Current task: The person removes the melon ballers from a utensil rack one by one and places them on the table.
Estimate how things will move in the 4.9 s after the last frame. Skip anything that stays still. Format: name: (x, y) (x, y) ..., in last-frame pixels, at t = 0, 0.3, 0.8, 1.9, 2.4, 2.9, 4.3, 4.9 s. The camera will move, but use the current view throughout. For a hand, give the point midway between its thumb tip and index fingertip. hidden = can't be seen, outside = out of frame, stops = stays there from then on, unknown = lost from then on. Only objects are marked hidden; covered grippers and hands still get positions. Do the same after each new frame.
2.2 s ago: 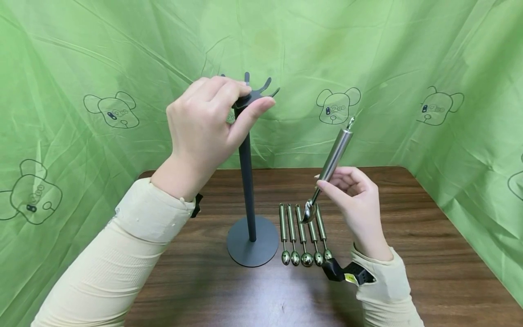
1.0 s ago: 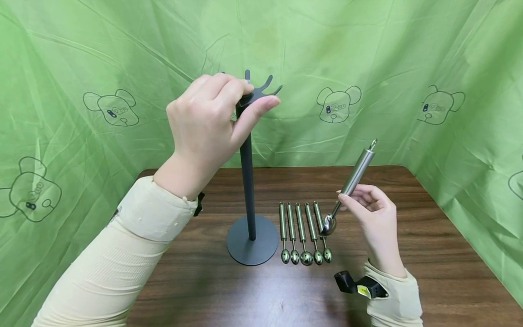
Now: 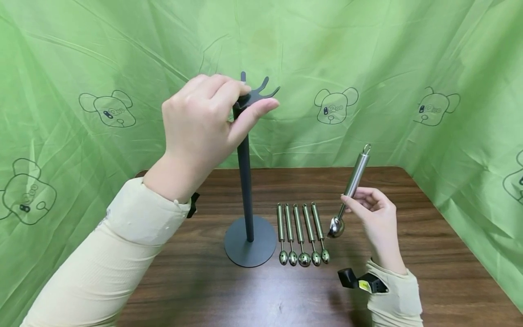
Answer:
large steel melon baller: (351, 191) (350, 191) (348, 192) (343, 196) (344, 199) (343, 201) (343, 208) (339, 212)
left hand: (257, 98) (256, 98) (243, 87) (242, 93) (244, 93) (248, 94) (255, 93) (255, 93)
right hand: (347, 196) (347, 196) (346, 196) (342, 200) (343, 201) (343, 202) (343, 208) (340, 213)

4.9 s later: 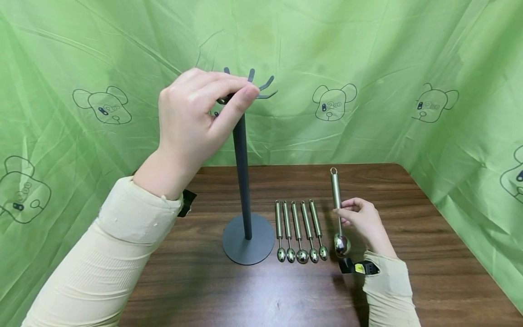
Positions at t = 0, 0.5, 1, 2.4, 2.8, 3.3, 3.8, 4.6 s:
large steel melon baller: (337, 210) (335, 214) (333, 217) (329, 223) (329, 224) (329, 224) (329, 225) hidden
right hand: (338, 210) (335, 214) (333, 218) (330, 225) stops

